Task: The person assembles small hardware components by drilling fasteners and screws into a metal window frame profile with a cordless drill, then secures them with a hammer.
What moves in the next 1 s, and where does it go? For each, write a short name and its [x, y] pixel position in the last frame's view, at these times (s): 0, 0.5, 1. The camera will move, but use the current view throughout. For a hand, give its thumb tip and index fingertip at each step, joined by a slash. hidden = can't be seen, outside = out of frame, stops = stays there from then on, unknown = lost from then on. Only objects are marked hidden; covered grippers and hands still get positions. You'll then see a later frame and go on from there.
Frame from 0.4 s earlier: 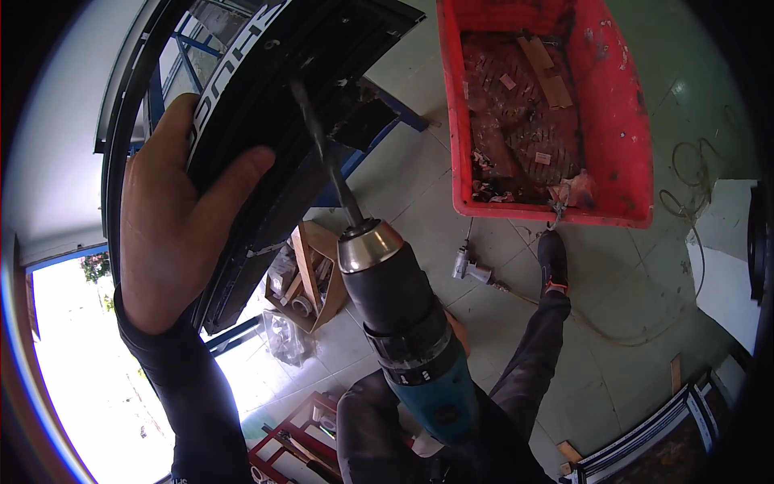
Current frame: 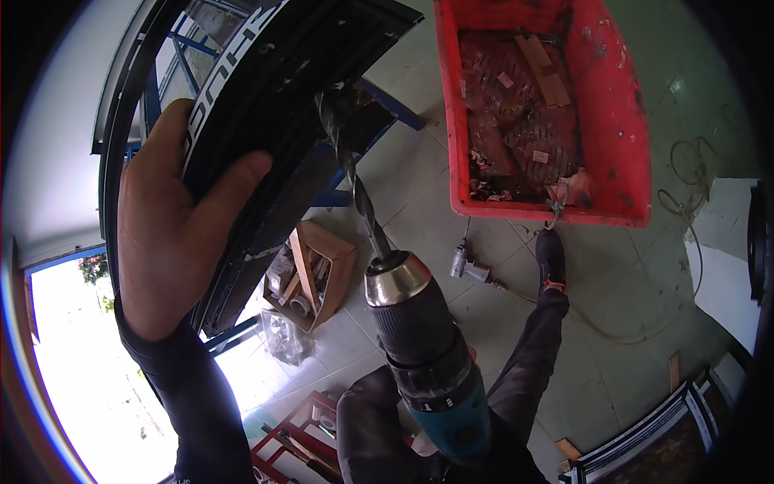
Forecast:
teal and black cordless drill: [426, 357] [390, 336] [336, 339]
left hand: [254, 158]/[225, 121] [257, 153]/[230, 120] [230, 123]/[216, 135]
right hand: [394, 372]/[401, 341] [367, 359]/[371, 323] [332, 352]/[347, 328]

